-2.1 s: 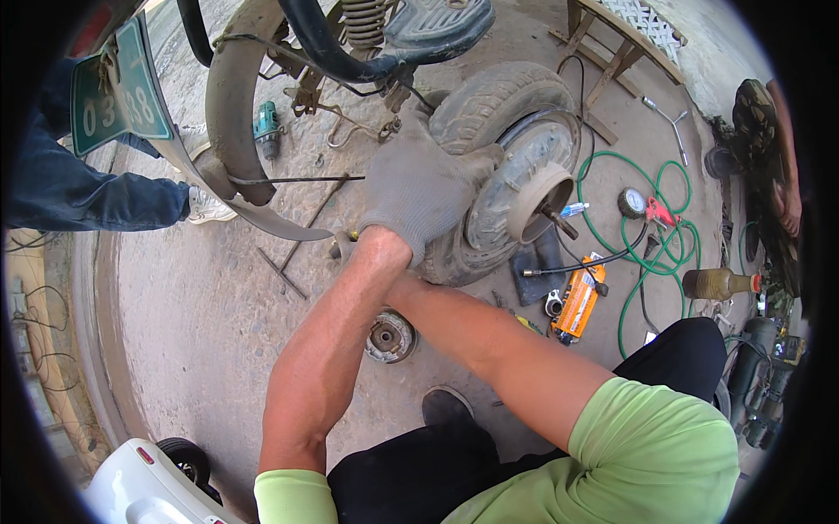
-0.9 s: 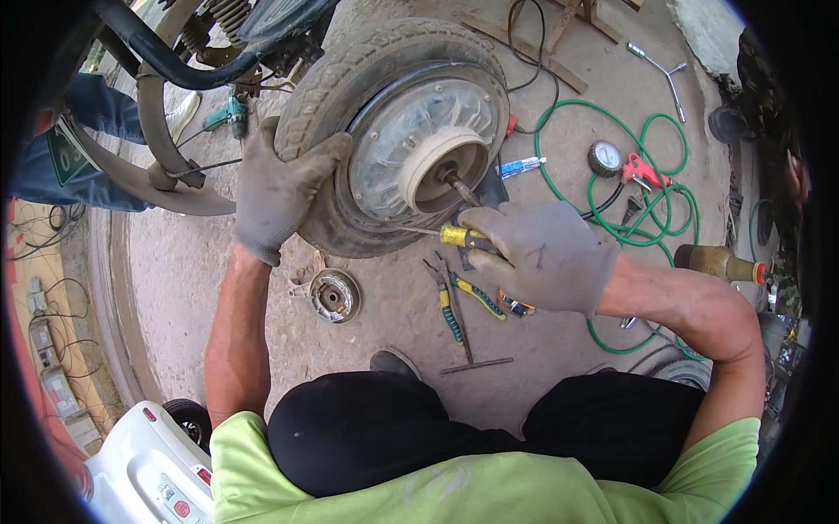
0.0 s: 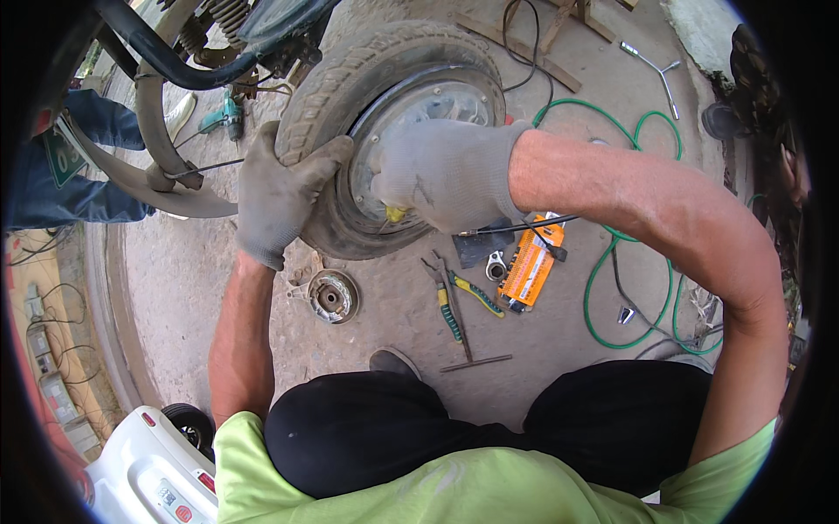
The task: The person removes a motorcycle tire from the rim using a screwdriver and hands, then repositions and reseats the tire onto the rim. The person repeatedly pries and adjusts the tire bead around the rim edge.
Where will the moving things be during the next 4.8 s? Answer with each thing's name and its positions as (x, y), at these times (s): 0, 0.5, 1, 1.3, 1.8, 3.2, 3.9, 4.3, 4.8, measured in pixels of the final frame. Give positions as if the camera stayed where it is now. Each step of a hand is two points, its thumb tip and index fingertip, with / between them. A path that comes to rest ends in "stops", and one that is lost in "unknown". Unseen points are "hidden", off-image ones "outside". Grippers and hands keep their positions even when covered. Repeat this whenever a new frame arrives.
motorcycle wheel with tire and metal hub: (396, 140) (391, 142) (389, 144) (393, 144) (393, 153) (401, 204) (436, 191) (412, 192) (408, 191)
yellow-handled screwdriver: (395, 212) (379, 315) (421, 302) (492, 304) (519, 269) (504, 316) stops
left hand: (344, 147)/(296, 128) (346, 130)/(308, 122) (345, 173)/(304, 114) (338, 177)/(301, 120) (339, 178)/(326, 122) (412, 315)/(403, 228) (346, 224)/(370, 213) (321, 219)/(336, 203) (328, 245)/(338, 221)
right hand: (429, 202)/(414, 196) (361, 350)/(364, 354) (424, 338)/(438, 328) (508, 332)/(502, 327) (526, 299)/(529, 302) (473, 176)/(454, 171) (514, 98)/(484, 110) (497, 123)/(475, 124) (477, 113)/(468, 120)

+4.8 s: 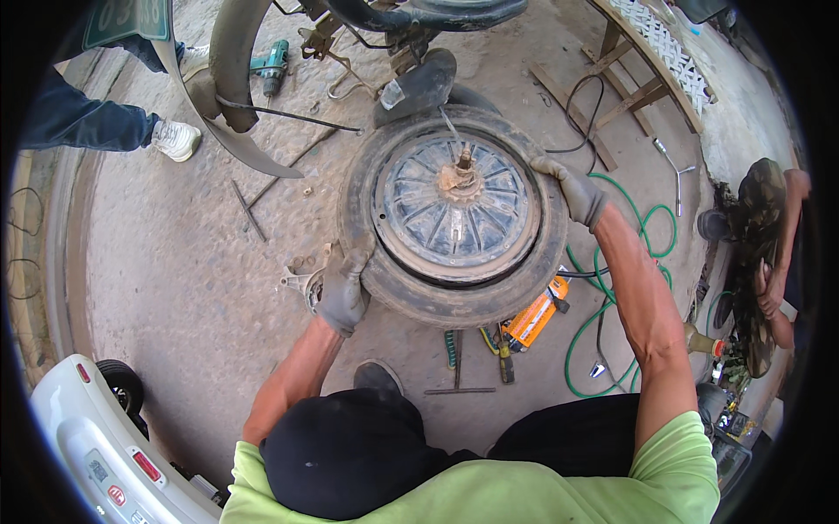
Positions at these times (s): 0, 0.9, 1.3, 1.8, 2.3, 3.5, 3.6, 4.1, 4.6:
motorcycle wheel with tire and metal hub: (454, 212) (459, 214) (463, 206) (465, 209) (460, 208) (453, 198) (456, 199) (457, 207) (468, 190)
black rubber inner tube: (426, 86) (435, 109) (458, 189) (466, 185) (442, 196) (465, 222) (466, 224) (456, 229) (466, 204)
left hand: (366, 241)/(373, 219) (382, 261)/(385, 242) (390, 281)/(397, 256) (387, 278)/(393, 241) (387, 276)/(384, 247) (387, 202)/(392, 166) (385, 211)/(387, 168) (428, 280)/(434, 256) (336, 210)/(357, 203)
right hand: (534, 162)/(519, 165) (487, 127)/(499, 107) (418, 277)/(422, 264) (539, 133)/(551, 139) (530, 97)/(522, 105) (531, 232)/(549, 229) (534, 223)/(544, 223) (536, 200)/(540, 179) (548, 185)/(543, 180)

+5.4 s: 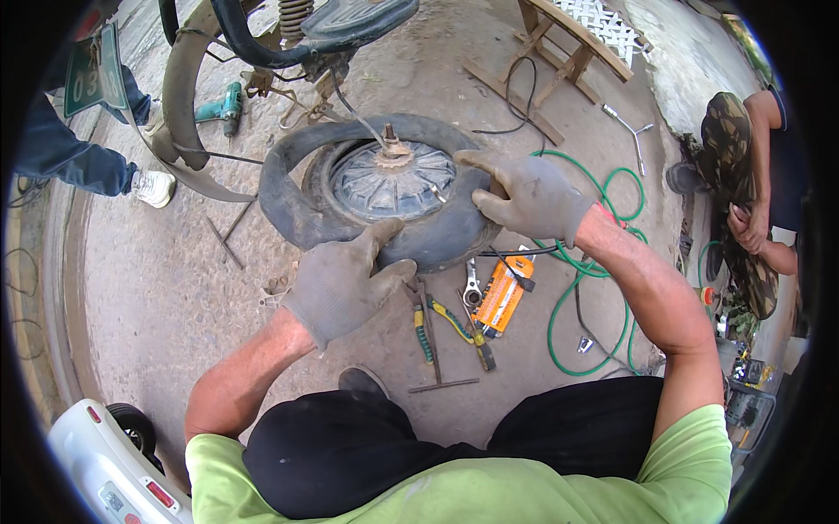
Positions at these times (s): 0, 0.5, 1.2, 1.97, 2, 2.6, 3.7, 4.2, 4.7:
motorcycle wheel with tire and metal hub: (393, 183) (393, 183) (395, 211) (390, 216) stops
black rubber inner tube: (378, 194) (376, 167) (368, 186) (382, 195) stops
left hand: (402, 269)/(389, 229) (394, 268)/(386, 190) (372, 309)/(377, 248) (364, 338)/(379, 301) (364, 339)/(378, 303) (369, 332)/(377, 303) (407, 340)/(397, 294) (419, 336)/(410, 290) (425, 334)/(416, 285)
right hand: (482, 200)/(464, 165) (471, 206)/(453, 167) (464, 293)/(436, 229) (474, 307)/(452, 267) (473, 306)/(449, 266) (475, 313)/(469, 289) (466, 315)/(454, 281) (456, 317)/(449, 277) (455, 320)/(453, 277)

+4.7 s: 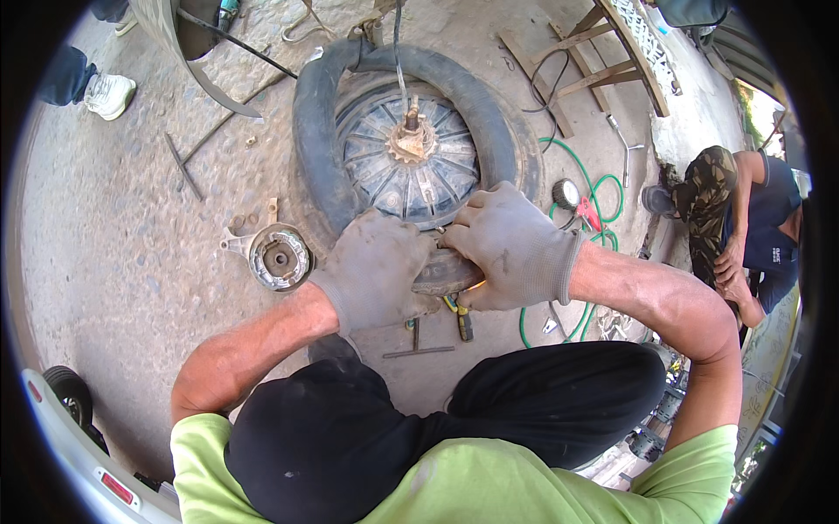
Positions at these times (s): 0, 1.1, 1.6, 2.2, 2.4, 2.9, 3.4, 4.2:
left hand: (426, 304)/(422, 249) (432, 300)/(429, 251) (440, 293)/(436, 242) (448, 295)/(445, 249) (452, 294)/(443, 255) (457, 301)/(448, 251) (434, 310)/(434, 256) (452, 310)/(462, 242)
right hand: (466, 295)/(469, 250) (469, 282)/(466, 253) (480, 273)/(470, 237) (494, 286)/(500, 287) (481, 233)/(484, 285) (475, 214)/(467, 254) (459, 230)/(459, 278) (467, 235)/(470, 254)

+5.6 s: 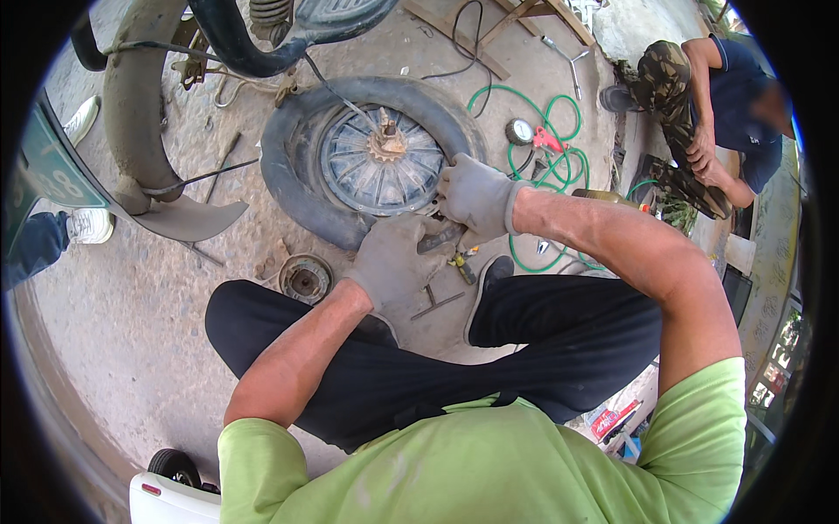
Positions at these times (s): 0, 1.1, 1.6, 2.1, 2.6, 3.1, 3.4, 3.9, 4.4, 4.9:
motorcycle wheel with tire and metal hub: (380, 168) (392, 160) (409, 117) (405, 135) (406, 127) (402, 130) (406, 127) (405, 124) (404, 124) (412, 126)
black rubber inner tube: (363, 162) (363, 140) (383, 123) (383, 144) (381, 143) (385, 140) (386, 140) (385, 133) (392, 129) (405, 134)
left hand: (443, 256)/(432, 229) (375, 91)/(379, 102) (362, 98)/(370, 109) (350, 112)/(357, 121) (409, 144)/(394, 152) (456, 138)/(454, 111) (469, 126)/(457, 111) (455, 103)/(454, 95) (453, 101)/(453, 90) (442, 116)/(458, 97)
right hand: (470, 244)/(458, 212) (473, 222)/(463, 198) (491, 105)/(485, 103) (458, 150)/(501, 110) (459, 134)/(493, 93) (460, 130)/(488, 92) (487, 103)/(470, 104) (478, 93)/(458, 92) (472, 85)/(449, 90) (459, 92)/(438, 95)

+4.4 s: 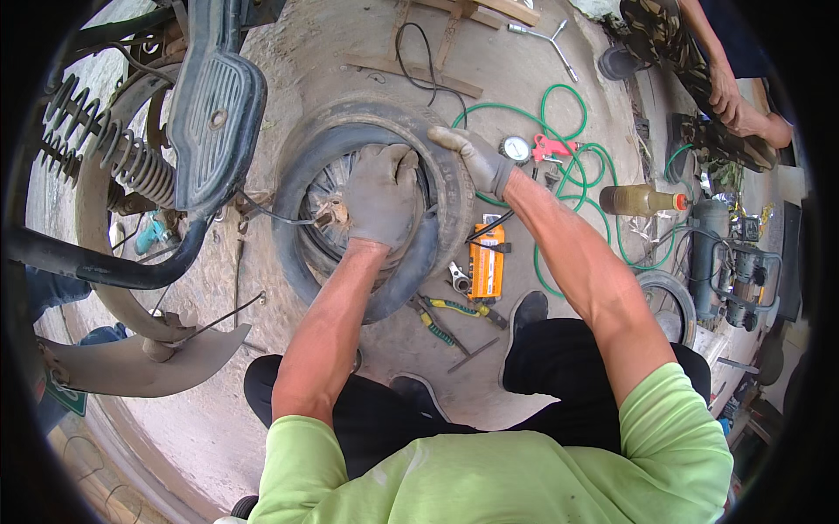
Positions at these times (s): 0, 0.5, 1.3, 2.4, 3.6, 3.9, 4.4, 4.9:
left hand: (409, 164)/(406, 150) (398, 189)/(408, 161) (384, 187)/(396, 165) (417, 200)/(412, 161) (427, 212)/(424, 162) (427, 205)/(423, 162) (423, 219)/(414, 162) (417, 216)/(418, 165)
right hand: (430, 131)/(415, 140) (417, 145)/(405, 150) (431, 130)/(408, 133) (442, 135)/(415, 149) (447, 114)/(409, 137) (432, 113)/(403, 136) (427, 115)/(398, 137) (423, 110)/(394, 133)

